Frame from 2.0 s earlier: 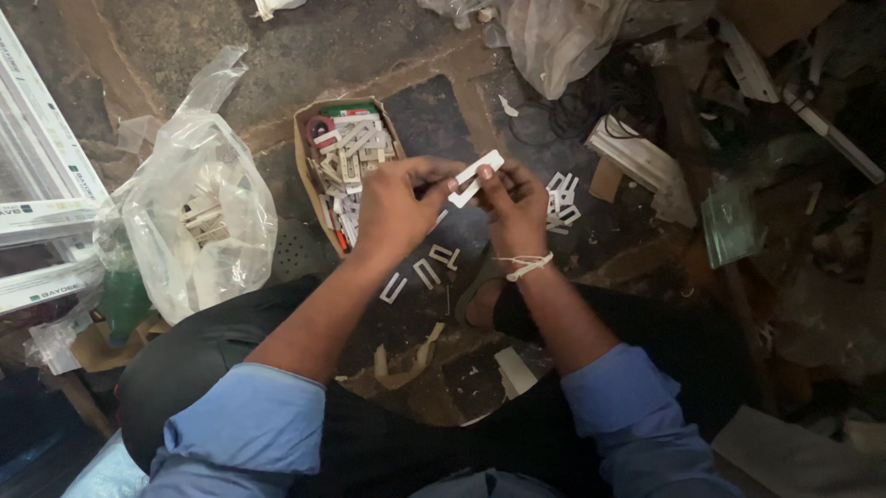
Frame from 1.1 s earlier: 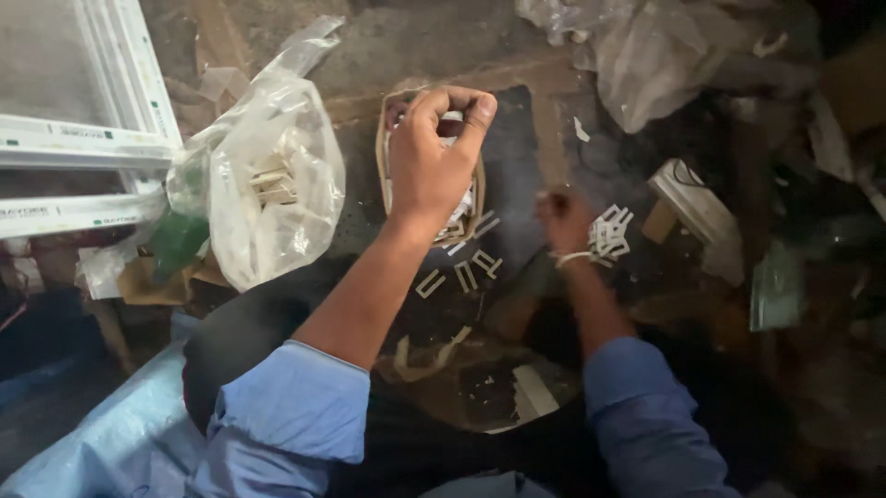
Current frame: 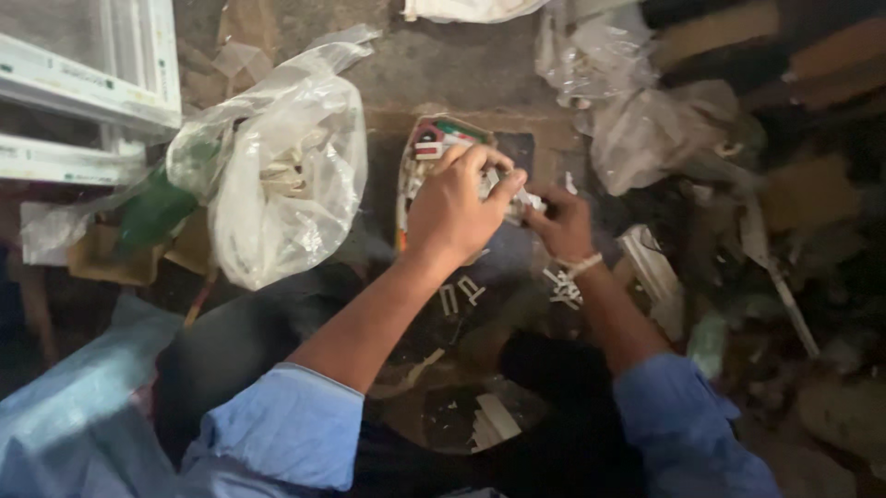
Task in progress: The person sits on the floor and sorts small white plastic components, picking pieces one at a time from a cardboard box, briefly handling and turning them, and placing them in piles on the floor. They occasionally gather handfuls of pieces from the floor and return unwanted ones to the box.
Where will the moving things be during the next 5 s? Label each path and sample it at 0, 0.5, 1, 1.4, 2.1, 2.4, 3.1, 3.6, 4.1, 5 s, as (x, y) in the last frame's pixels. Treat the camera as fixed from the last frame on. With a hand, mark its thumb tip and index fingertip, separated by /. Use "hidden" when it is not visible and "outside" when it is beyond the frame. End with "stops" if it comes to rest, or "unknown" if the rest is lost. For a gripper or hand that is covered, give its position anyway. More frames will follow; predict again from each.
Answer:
small bunch of white plastic pieces: (521, 198) (526, 230) (539, 232) (538, 232) (510, 236) (492, 191) (503, 203) (511, 226) (530, 221) (495, 201)
white U-shaped plastic piece: hidden hidden hidden hidden (528, 277) (547, 239) (545, 277) (570, 268) (598, 259) (598, 259)
white U-shaped plastic piece: hidden hidden hidden hidden hidden hidden hidden hidden (540, 243) (483, 297)
left hand: (520, 178)/(502, 168) (527, 221)/(517, 205) (515, 226)/(542, 169) (547, 247)/(559, 234) (529, 239)/(530, 222) (501, 183)/(505, 166) (508, 179)/(519, 175) (524, 224)/(530, 204) (538, 220)/(550, 209) (506, 211)/(501, 202)
right hand: (516, 201)/(516, 189) (541, 250)/(540, 231) (558, 256)/(554, 233) (546, 257)/(546, 240) (543, 248)/(527, 248) (558, 248)/(554, 242) (550, 277)/(544, 264) (549, 252)/(539, 247) (540, 258)/(536, 255) (495, 288)/(507, 280)

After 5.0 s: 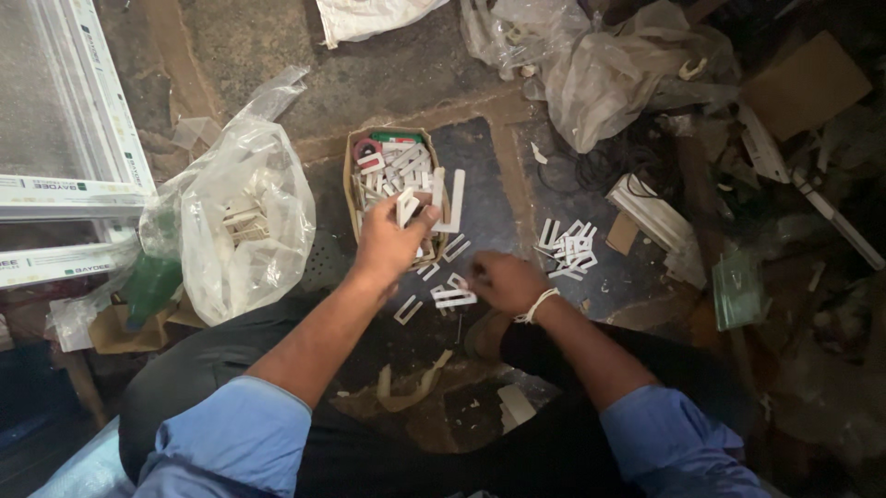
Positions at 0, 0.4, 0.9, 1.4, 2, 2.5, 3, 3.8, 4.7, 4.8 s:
small bunch of white plastic pieces: (426, 203) (415, 212) (438, 229) (459, 246) (490, 224) (477, 232) (481, 235) hidden hidden hidden
white U-shaped plastic piece: (447, 199) (477, 229) hidden hidden hidden hidden hidden hidden hidden hidden
white slotted plastic piece: hidden hidden hidden hidden hidden hidden hidden hidden (457, 217) (488, 221)
white U-shaped plastic piece: hidden hidden hidden hidden hidden hidden hidden hidden (454, 242) (483, 250)
left hand: (438, 210)/(435, 202) (449, 217)/(449, 211) (417, 186)/(459, 187) (447, 214)/(478, 209) (441, 309)/(455, 286) (463, 249)/(460, 232) (456, 254)/(462, 225) (373, 117)/(360, 107) (444, 163)/(427, 138) (474, 199)/(461, 161)
right hand: (462, 285)/(476, 274) (477, 245)/(480, 240) (475, 274)/(485, 266) (463, 258)/(464, 253) (496, 225)/(497, 226) (489, 236)/(484, 234) (489, 234)/(491, 228) (412, 237)/(420, 231) (447, 230)/(449, 203) (485, 237)/(488, 203)

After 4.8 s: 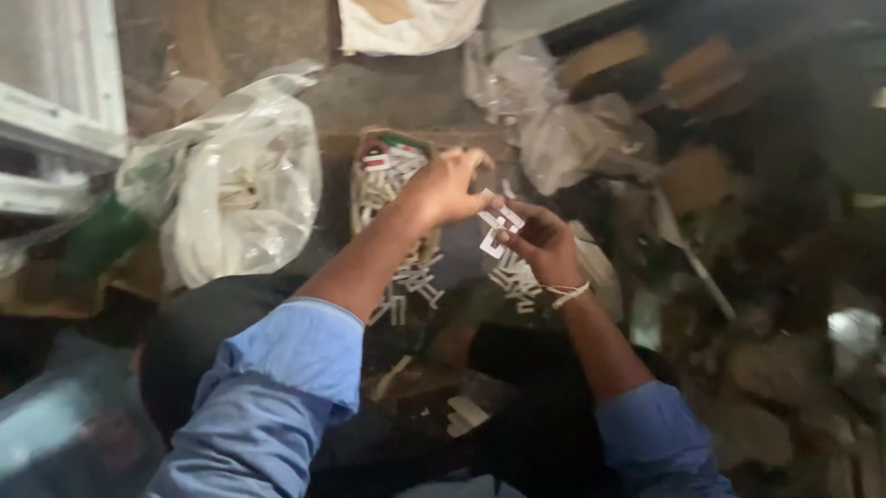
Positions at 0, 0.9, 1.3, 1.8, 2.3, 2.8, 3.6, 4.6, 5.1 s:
white slotted plastic piece: (504, 217) (475, 230) (472, 221) (433, 191) hidden hidden hidden hidden hidden
white U-shaped plastic piece: (494, 242) (558, 236) (534, 251) (517, 240) (544, 218) (496, 244) hidden hidden hidden
left hand: (496, 196)/(489, 163) (489, 218)/(483, 216) (484, 235)/(483, 223) (450, 190)/(443, 184) (451, 189)/(441, 182) (490, 247)/(487, 231) (397, 234)/(402, 224) (458, 222)/(450, 218) (455, 195)/(448, 191)
right hand: (500, 231)/(504, 203) (569, 228)/(557, 201) (504, 252)/(510, 245) (520, 250)/(525, 241) (543, 231)/(541, 204) (496, 254)/(500, 248) (556, 219)/(571, 201) (477, 237)/(479, 216) (469, 245)/(468, 221)

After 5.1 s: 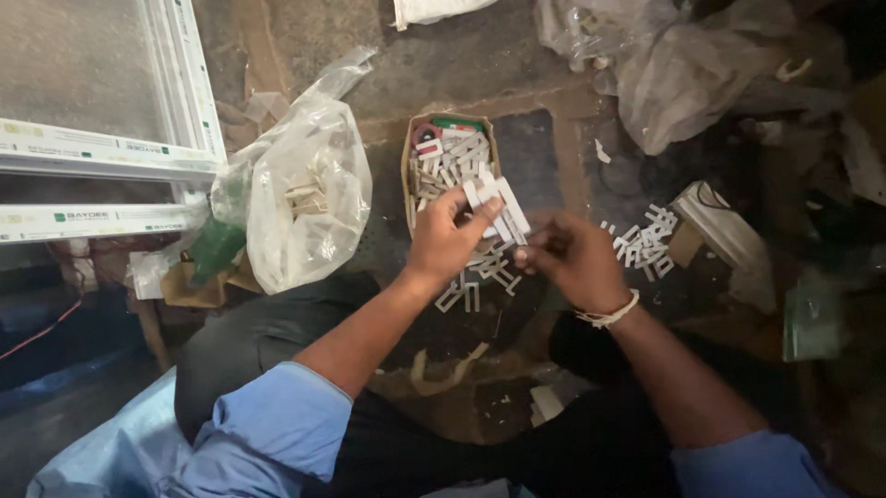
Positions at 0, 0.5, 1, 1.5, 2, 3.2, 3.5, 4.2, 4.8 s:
small stack of white plastic pieces: (496, 205) (486, 195) (485, 197) (509, 216) (521, 233) hidden hidden hidden hidden
white U-shaped plastic piece: hidden hidden (541, 234) (556, 227) (530, 243) (520, 272) (512, 279) hidden hidden
left hand: (496, 202)/(494, 193) (495, 193)/(490, 185) (496, 217)/(495, 197) (509, 229)/(524, 218) (524, 249)/(526, 236) (517, 255)/(519, 189) (488, 188)/(481, 158) (474, 196)/(501, 166) (481, 213)/(485, 176)
right hand: (524, 253)/(524, 223) (515, 280)/(525, 251) (561, 238)/(556, 229) (574, 226)/(575, 225) (534, 251)/(540, 227) (530, 271)/(532, 252) (538, 264)/(555, 238) (571, 230)/(585, 210) (554, 245)/(565, 215)

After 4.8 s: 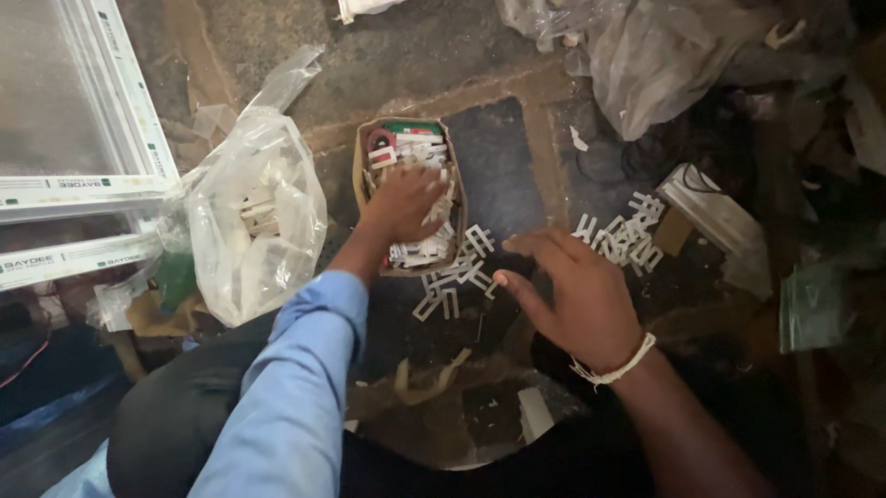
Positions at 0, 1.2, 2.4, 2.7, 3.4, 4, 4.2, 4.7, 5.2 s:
large handful of white plastic pieces: hidden (413, 187) (391, 231) (383, 210) (423, 249) (406, 233) (411, 237) (412, 235) (367, 180)
white slotted plastic piece: hidden hidden (461, 229) (475, 211) (481, 247) (492, 221) (483, 238) (463, 265) (649, 188)
left hand: (445, 222)/(447, 181) (432, 212)/(436, 173) (390, 223)/(424, 221) (373, 188)/(415, 196) (435, 254)/(445, 231) (414, 244)/(439, 213) (419, 250)/(442, 213) (424, 245)/(436, 214) (388, 203)/(394, 161)
right hand: (500, 278)/(512, 243) (502, 286)/(512, 248) (460, 239)/(460, 220) (484, 217)/(484, 200) (461, 255)/(467, 233) (519, 205)/(507, 186) (505, 214)/(493, 196) (474, 239)/(464, 220) (697, 160)/(678, 124)

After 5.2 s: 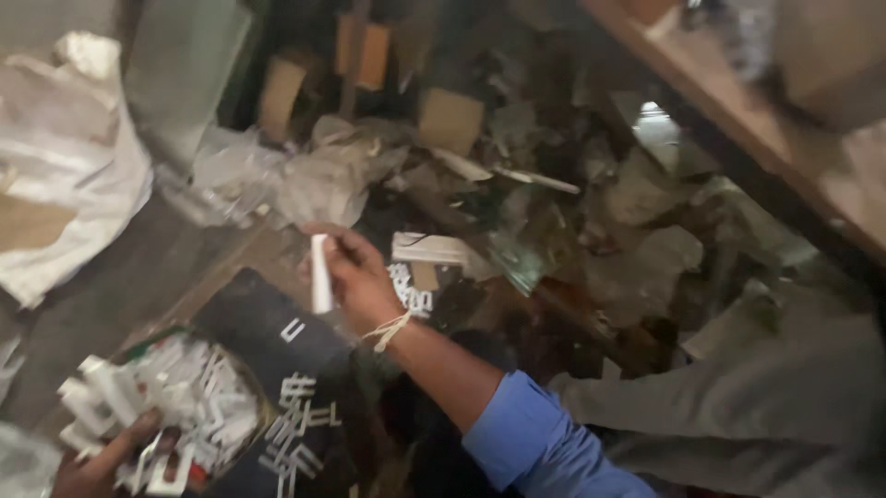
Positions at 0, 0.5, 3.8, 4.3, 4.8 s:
large handful of white plastic pieces: (118, 419) (121, 377) hidden hidden (81, 303)
white slotted plastic piece: (321, 273) (380, 239) hidden hidden hidden
left hand: (157, 424)/(138, 385) (189, 361)/(171, 329) unknown
right hand: (326, 243)/(309, 232) (377, 217)/(359, 209) outside outside outside

